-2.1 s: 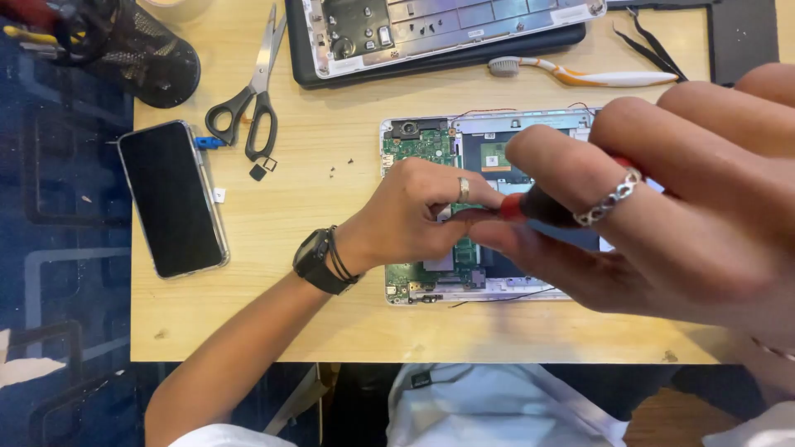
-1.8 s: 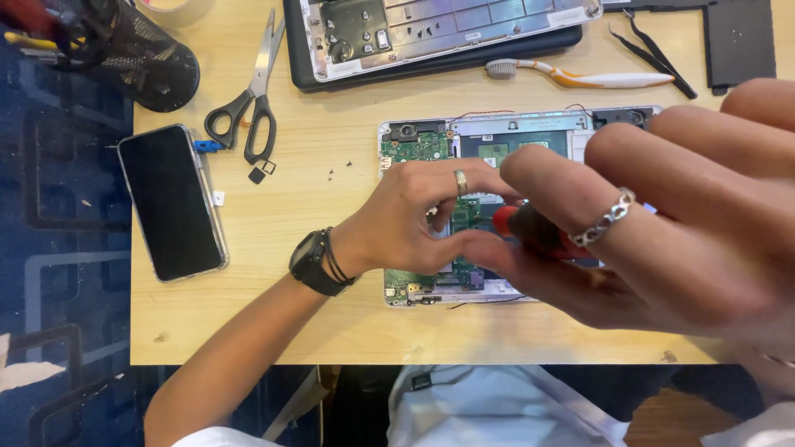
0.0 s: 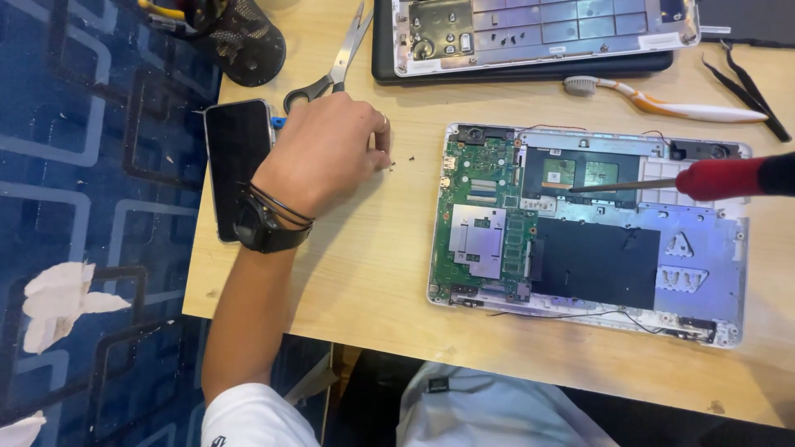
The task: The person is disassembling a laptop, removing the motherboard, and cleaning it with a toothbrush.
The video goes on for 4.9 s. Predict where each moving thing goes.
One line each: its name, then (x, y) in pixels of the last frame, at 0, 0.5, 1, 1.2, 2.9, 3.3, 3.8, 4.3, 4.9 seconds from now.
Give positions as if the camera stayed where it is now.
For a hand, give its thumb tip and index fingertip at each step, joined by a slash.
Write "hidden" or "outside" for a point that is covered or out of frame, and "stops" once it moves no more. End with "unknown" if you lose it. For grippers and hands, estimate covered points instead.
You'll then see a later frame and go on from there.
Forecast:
red and black screwdriver: hidden hidden (638, 160) (667, 137) outside (719, 300) (774, 288) outside outside
green laptop motherboard: (482, 216) (482, 216) (482, 216) (482, 216) (476, 180) (521, 215) (613, 203) (559, 189) (366, 135)
left hand: (377, 159)/(374, 158) (377, 165)/(375, 156) (462, 165)/(457, 146) (501, 262)/(516, 181) (486, 284)/(530, 194) (521, 293)/(585, 285) (576, 310)/(560, 128) (542, 220)/(553, 189) (350, 145)/(359, 142)

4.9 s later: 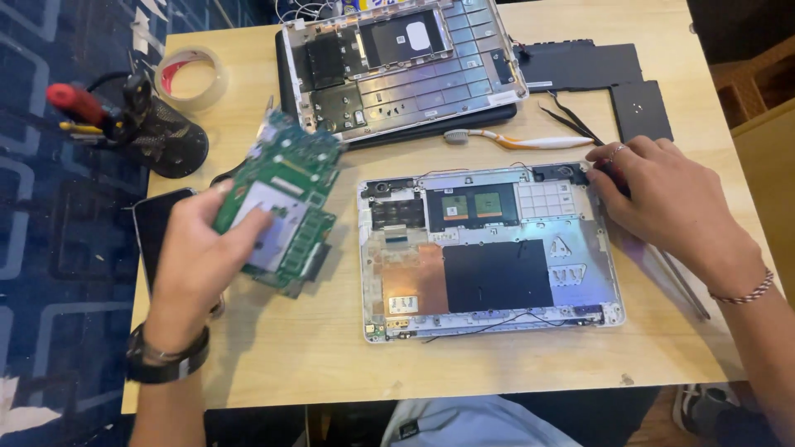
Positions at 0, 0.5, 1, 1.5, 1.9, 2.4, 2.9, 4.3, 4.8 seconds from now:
green laptop motherboard: (283, 202) (323, 212) (449, 176) (449, 178) (458, 184) (463, 183) (466, 177) (472, 184) (474, 191)
orange and white toothbrush: (518, 142) (518, 149) (592, 113) (539, 177) (516, 218) (513, 223) (528, 201) (570, 126) (581, 114)
left hand: (266, 214)/(275, 209) (308, 229)/(309, 207) (428, 187)/(434, 177) (430, 187)/(435, 178) (440, 195)/(444, 192) (449, 199)/(447, 205) (451, 202)/(454, 198) (457, 203)/(459, 197) (457, 210)/(461, 201)
right hand: (592, 174)/(594, 161) (539, 158)/(543, 141) (609, 116)/(604, 112) (544, 185)/(549, 162) (518, 233)/(510, 206) (514, 236)/(509, 212) (524, 217)/(524, 184) (567, 138)/(588, 108) (618, 116)/(598, 98)

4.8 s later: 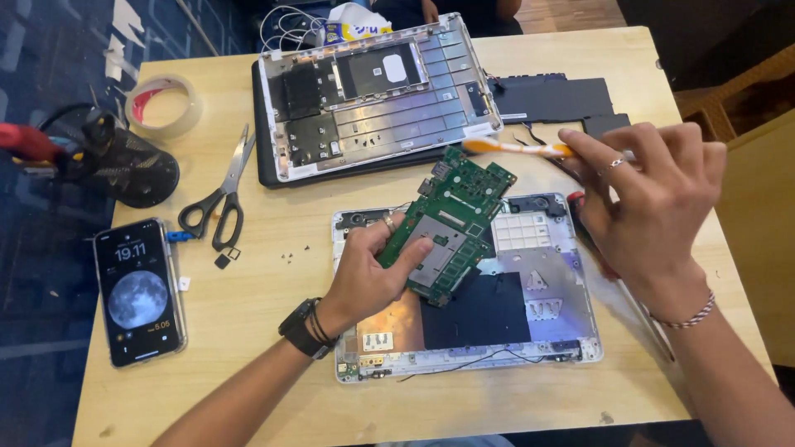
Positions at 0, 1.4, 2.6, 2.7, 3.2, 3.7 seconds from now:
green laptop motherboard: (448, 223) (441, 212) (433, 219) stops
orange and white toothbrush: (550, 150) (498, 225) (533, 194) (514, 214) (514, 213) (527, 204)
left hand: (431, 245)/(436, 233) (427, 249)/(427, 237) (425, 244)/(427, 213) (424, 243)/(422, 220) (426, 245)/(424, 224) (424, 244)/(423, 213)
right hand: (587, 152)/(567, 134) (520, 231)/(515, 231) (554, 187)/(550, 199) (535, 222)/(519, 224) (542, 223)/(526, 226) (539, 217)/(529, 225)

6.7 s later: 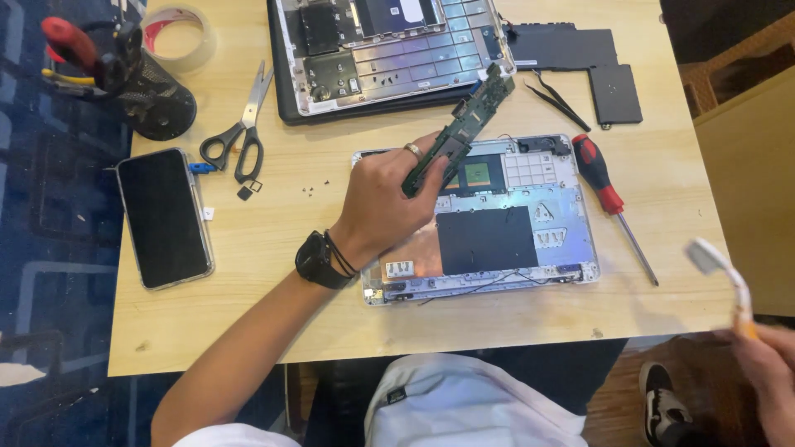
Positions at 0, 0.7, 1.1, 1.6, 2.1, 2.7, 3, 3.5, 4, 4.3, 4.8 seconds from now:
green laptop motherboard: (460, 132) (454, 145) (473, 143) (486, 160) (496, 170) (483, 173) (469, 174) (464, 175) (478, 178) (484, 187) (494, 181)
orange and white toothbrush: (743, 317) (542, 129) (531, 161) (574, 171) (612, 214) (530, 251) (545, 239) (540, 244) (535, 242) (581, 208) (590, 186)
left hand: (442, 163)/(446, 132) (445, 168)/(452, 135) (454, 181)/(461, 149) (456, 196)/(473, 171) (449, 196)/(493, 185) (494, 212)/(493, 195) (455, 204)/(485, 197) (455, 205)/(486, 199) (464, 219)/(484, 209) (490, 224)/(493, 220) (470, 197)/(488, 173)
right hand: (748, 340)/(729, 332) (558, 169)/(545, 122) (565, 199)/(535, 157) (610, 207)/(581, 159) (636, 236)/(625, 202) (560, 288)/(534, 246) (554, 265)/(547, 232) (553, 275)/(546, 237) (544, 272)/(539, 236) (542, 212)/(570, 252) (556, 194)/(544, 223)

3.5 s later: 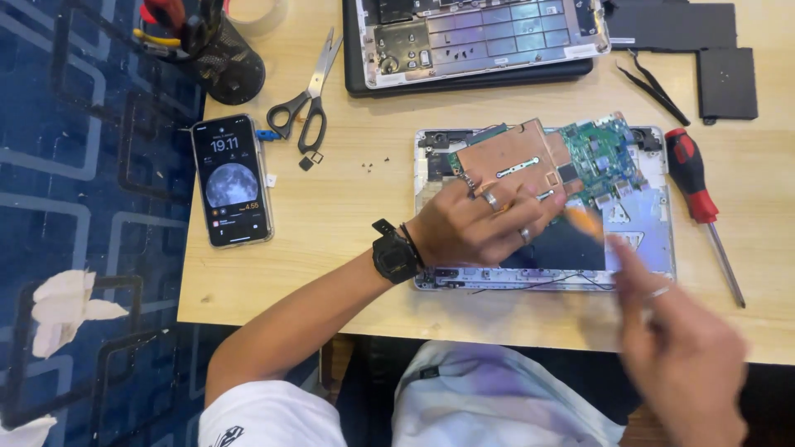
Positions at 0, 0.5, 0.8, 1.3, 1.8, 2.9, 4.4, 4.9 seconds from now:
green laptop motherboard: (547, 168) (562, 173) (563, 181) (574, 175) (555, 142) (564, 142) (555, 167) (555, 173)
orange and white toothbrush: (615, 248) (611, 247) (676, 215) (688, 191) (609, 235) (563, 254) (630, 235) (637, 243)
left hand: (530, 199)/(570, 196) (540, 215)/(564, 207) (564, 222)/(572, 220) (550, 192)/(568, 166) (517, 158)/(530, 136) (526, 162)/(542, 149) (527, 180)/(540, 172) (527, 186)/(534, 169)
right hand: (625, 283)/(624, 242) (616, 280)/(618, 241) (626, 215)/(653, 263) (644, 196)/(623, 226) (629, 282)/(618, 229) (573, 292)/(566, 249) (645, 279)/(632, 232) (652, 287)/(636, 242)

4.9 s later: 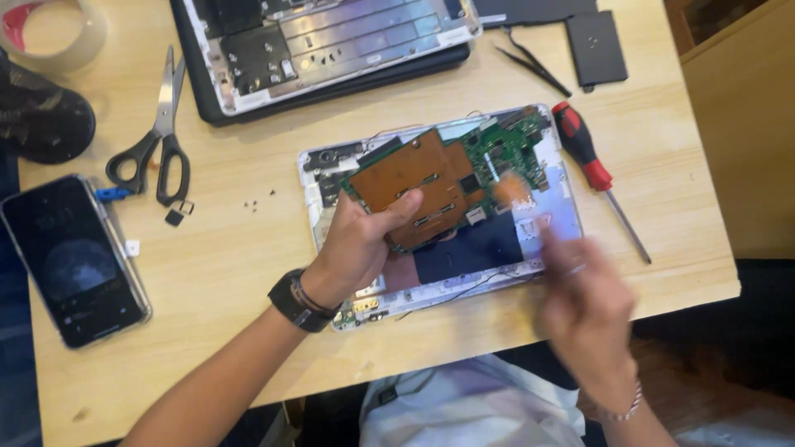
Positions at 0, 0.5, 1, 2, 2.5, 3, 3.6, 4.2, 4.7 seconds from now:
green laptop motherboard: (447, 178) (444, 185) (451, 191) (449, 195) (453, 196) (455, 200) (466, 202) (467, 213) (437, 170)
orange and white toothbrush: (544, 230) (555, 213) (563, 196) (556, 209) (534, 208) (498, 215) (466, 217) (476, 242) (543, 282)
left hand: (421, 199)/(427, 177) (427, 201)/(362, 233) (430, 208)/(369, 245) (431, 209)/(366, 246) (435, 212)/(370, 245) (435, 217)/(383, 239) (447, 217)/(411, 218) (446, 228)/(460, 226) (421, 209)/(458, 187)
right hand: (567, 271)/(542, 231) (545, 240)/(568, 202) (559, 225)/(562, 194) (550, 233)/(550, 222) (531, 235)/(533, 216) (507, 244)/(497, 247) (481, 253)/(465, 237) (484, 273)/(475, 245) (527, 301)/(541, 275)

